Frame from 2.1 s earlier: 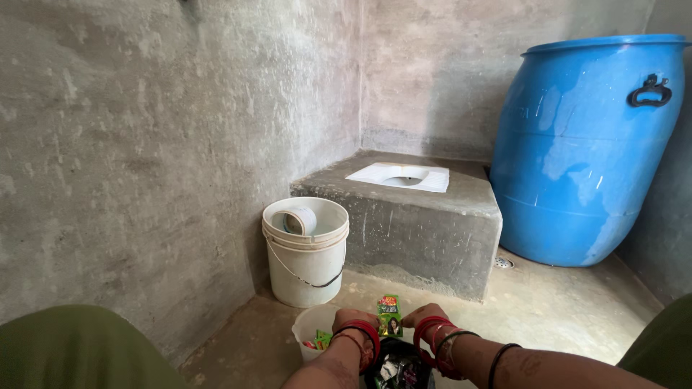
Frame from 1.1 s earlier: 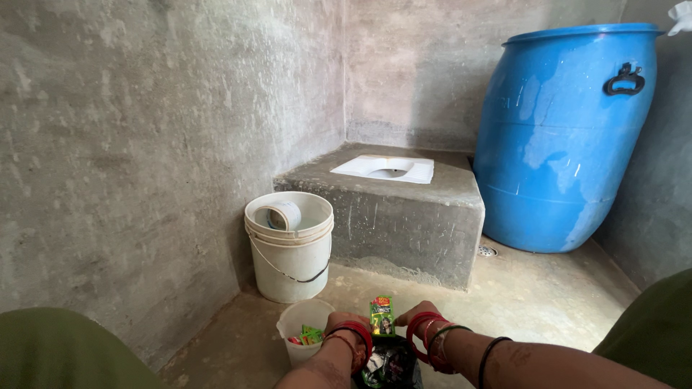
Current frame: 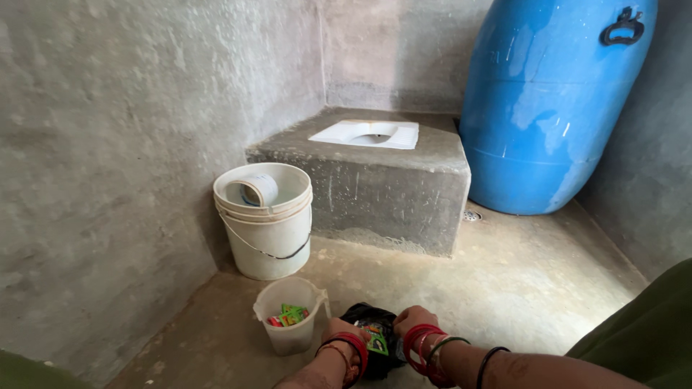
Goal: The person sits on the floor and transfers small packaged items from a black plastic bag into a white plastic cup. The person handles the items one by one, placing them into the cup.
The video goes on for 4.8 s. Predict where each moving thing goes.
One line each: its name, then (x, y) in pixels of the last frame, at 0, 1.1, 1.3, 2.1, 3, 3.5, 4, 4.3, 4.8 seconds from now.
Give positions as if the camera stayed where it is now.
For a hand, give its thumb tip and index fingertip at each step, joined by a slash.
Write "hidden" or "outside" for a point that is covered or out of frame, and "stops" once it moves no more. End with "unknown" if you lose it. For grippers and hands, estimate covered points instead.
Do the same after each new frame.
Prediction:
black plastic bag: (374, 340) (367, 325) (367, 325) (377, 337) (369, 325) stops
green shampoo sachet: (375, 339) (381, 325) (379, 324) hidden hidden hidden hidden hidden hidden
left hand: (368, 336)/(360, 341) (370, 328)/(373, 318) (380, 344)/(379, 332) (375, 333)/(366, 336) (365, 323)/(355, 300) (341, 320)/(326, 287) (332, 324)/(317, 279) (320, 323)/(303, 283) (307, 316)/(284, 285)
right hand: (397, 330)/(395, 325) (392, 332)/(398, 320) (392, 331)/(398, 319) (388, 321)/(392, 309) (375, 320)/(385, 297) (348, 318)/(353, 275) (337, 318)/(337, 280) (325, 321)/(325, 284) (311, 317)/(316, 283)

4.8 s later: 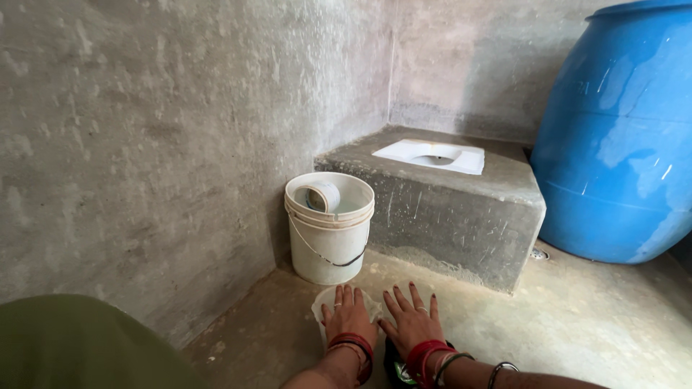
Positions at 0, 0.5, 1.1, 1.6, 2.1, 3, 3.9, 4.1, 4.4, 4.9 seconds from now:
green shampoo sachet: hidden hidden (354, 312) (354, 312) (356, 312) (354, 303) (369, 288) (381, 285) (400, 281) (411, 282)
left hand: (376, 320)/(356, 287) (351, 320)/(341, 301) (339, 311)/(341, 312) (350, 312)/(343, 307) (348, 318)/(343, 311) (334, 297)/(331, 296) (355, 298)/(351, 301) (368, 298)/(363, 303) (388, 298)/(380, 304) (405, 298)/(401, 301)
right hand: (380, 321)/(386, 291) (370, 321)/(376, 295) (361, 330)/(367, 303) (363, 331)/(368, 300) (364, 333)/(370, 303) (365, 330)/(374, 301) (387, 310)/(397, 305) (397, 306)/(401, 307) (410, 307)/(415, 308) (421, 305)/(422, 306)

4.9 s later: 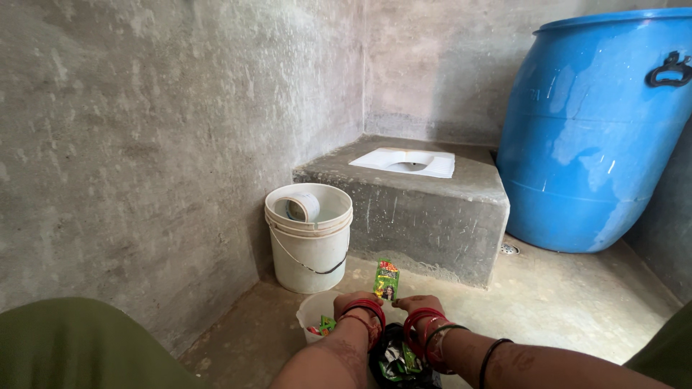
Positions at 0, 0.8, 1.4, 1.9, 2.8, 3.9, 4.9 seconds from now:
black plastic bag: (401, 361) (401, 361) (401, 361) (401, 361) (412, 348) (405, 335) (406, 316)
green shampoo sachet: (386, 282) (398, 289) (398, 297) (402, 303) (398, 333) (405, 332) (412, 331)
left hand: (380, 298)/(377, 301) (383, 326)/(376, 325) (385, 336)/(379, 337) (387, 341)/(383, 342) (392, 338)/(389, 339) (396, 340)/(393, 332) (374, 314)/(368, 319)
right hand: (396, 303)/(398, 305) (405, 313)/(410, 313) (410, 317)/(415, 320) (416, 323)/(417, 323) (429, 330)/(431, 333) (416, 367)/(422, 374) (424, 347)/(422, 354)

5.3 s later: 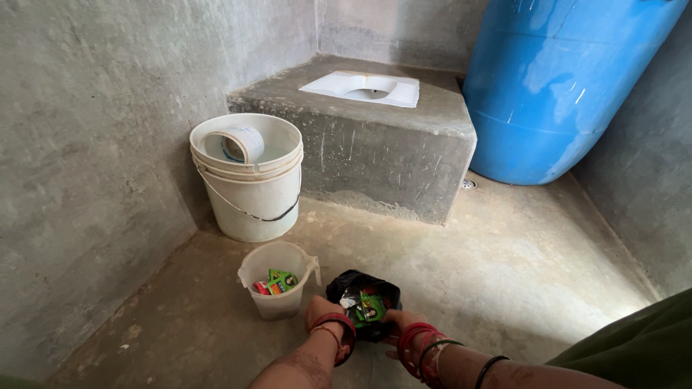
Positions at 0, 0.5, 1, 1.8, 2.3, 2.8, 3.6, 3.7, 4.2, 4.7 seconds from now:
left hand: (336, 309)/(333, 315) (350, 297)/(347, 309) (349, 292)/(344, 309) (353, 295)/(335, 290) (332, 300)/(327, 299) (347, 291)/(335, 304) (335, 299)/(326, 288) (331, 301)/(338, 293) (338, 308)/(351, 306) (347, 306)/(338, 278)
right hand: (384, 318)/(383, 321) (391, 326)/(388, 329) (394, 322)/(387, 328) (393, 314)/(399, 321) (399, 320)/(402, 320) (400, 309)/(402, 318) (413, 307)/(409, 286) (416, 307)/(396, 294) (391, 312)/(381, 306) (387, 306)/(387, 287)

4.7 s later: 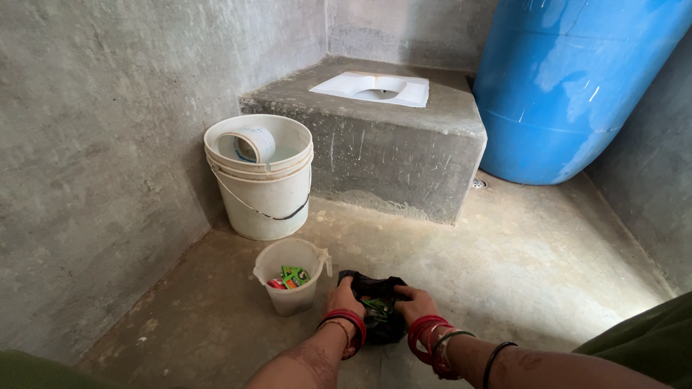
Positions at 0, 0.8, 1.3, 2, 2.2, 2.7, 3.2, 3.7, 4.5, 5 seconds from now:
black plastic bag: (377, 308) (376, 298) (368, 297) (370, 299) (370, 304) (370, 329) (371, 326) (369, 337) outside outside
left hand: (359, 304)/(351, 276) (353, 301)/(350, 267) (351, 307)/(344, 278) (347, 303)/(345, 277) (345, 305)/(349, 289) (342, 305)/(346, 294) (340, 309)/(336, 298) (345, 304)/(341, 284) (337, 296)/(333, 285) (296, 292)/(295, 288)
right hand: (399, 305)/(399, 287) (401, 312)/(405, 270) (397, 326)/(401, 277) (400, 319)/(401, 276) (399, 311)/(407, 277) (412, 313)/(400, 293) (405, 325)/(412, 312) (398, 323)/(402, 282) (386, 299)/(386, 271) (342, 310)/(340, 269)

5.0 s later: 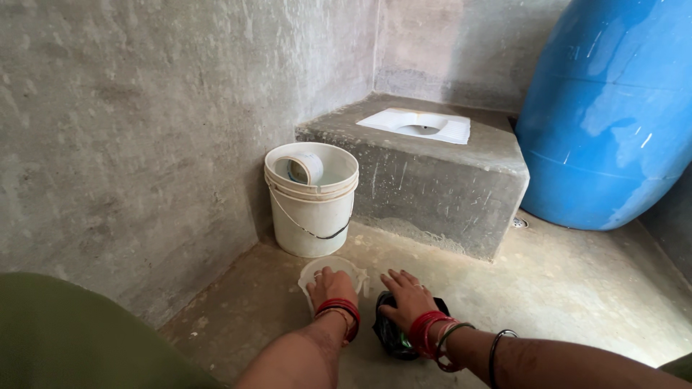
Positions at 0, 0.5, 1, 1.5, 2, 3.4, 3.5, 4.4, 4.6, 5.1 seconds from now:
green shampoo sachet: hidden hidden hidden hidden hidden (345, 283) (345, 284) (337, 285) (334, 283) (328, 272)
left hand: (345, 289)/(344, 286) (327, 293)/(329, 294) (326, 292)/(328, 294) (331, 296)/(334, 295) (334, 294)/(335, 295) (334, 286)/(332, 285) (333, 284)/(332, 284) (314, 271)/(315, 272) (314, 275)/(315, 276) (323, 284)/(321, 286)
right hand: (383, 310)/(384, 275) (363, 328)/(352, 288) (360, 329)/(352, 288) (361, 329)/(353, 288) (362, 328)/(354, 287) (359, 327)/(353, 285) (359, 327)/(353, 286) (360, 329)/(354, 287) (360, 329)/(355, 287) (357, 317)/(358, 280)

